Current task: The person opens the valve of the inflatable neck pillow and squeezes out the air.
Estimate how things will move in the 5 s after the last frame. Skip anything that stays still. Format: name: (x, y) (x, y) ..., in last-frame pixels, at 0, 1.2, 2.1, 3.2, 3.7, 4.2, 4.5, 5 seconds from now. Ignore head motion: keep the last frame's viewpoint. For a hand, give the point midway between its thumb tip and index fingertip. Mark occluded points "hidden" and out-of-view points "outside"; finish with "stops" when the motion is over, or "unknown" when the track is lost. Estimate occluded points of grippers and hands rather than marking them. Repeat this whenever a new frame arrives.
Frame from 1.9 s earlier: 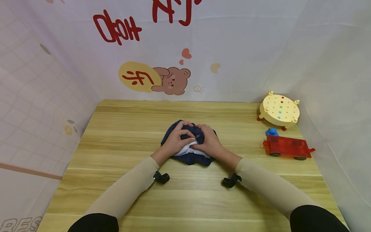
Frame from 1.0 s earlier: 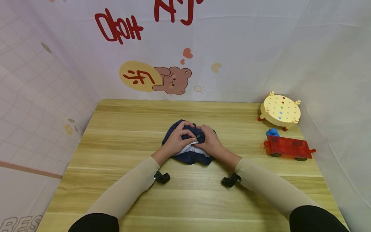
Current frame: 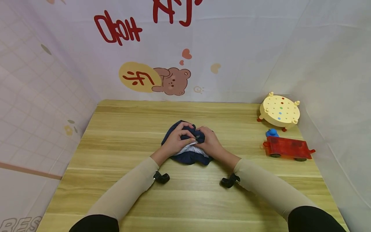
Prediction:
right hand: (193, 138) (190, 143) (190, 141) (192, 139) (192, 141) (193, 142) (192, 144) (191, 146)

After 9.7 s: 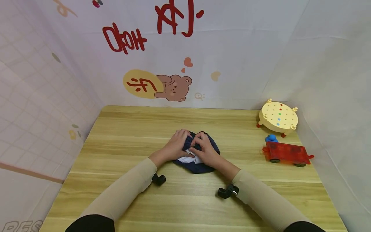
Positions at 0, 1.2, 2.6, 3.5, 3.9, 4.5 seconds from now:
left hand: (193, 148) (192, 148) (193, 146) (191, 144) (176, 135) (167, 139)
right hand: (190, 150) (190, 150) (191, 148) (195, 141) (207, 133) (221, 135)

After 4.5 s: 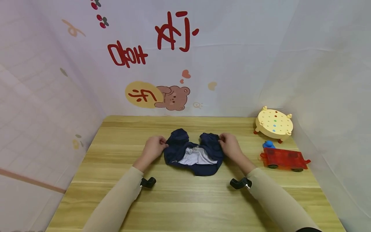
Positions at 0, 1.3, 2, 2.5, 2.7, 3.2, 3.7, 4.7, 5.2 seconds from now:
navy inflatable neck pillow: (194, 156) (196, 151) (195, 152) (198, 152) (200, 154) (201, 156) (204, 155) (210, 151) (210, 136)
left hand: (167, 146) (172, 158) (172, 132) (170, 138) (167, 143) (176, 142) (174, 155) (187, 128) (176, 141)
right hand: (220, 141) (223, 129) (223, 145) (227, 142) (230, 138) (226, 134) (223, 134) (222, 157) (229, 141)

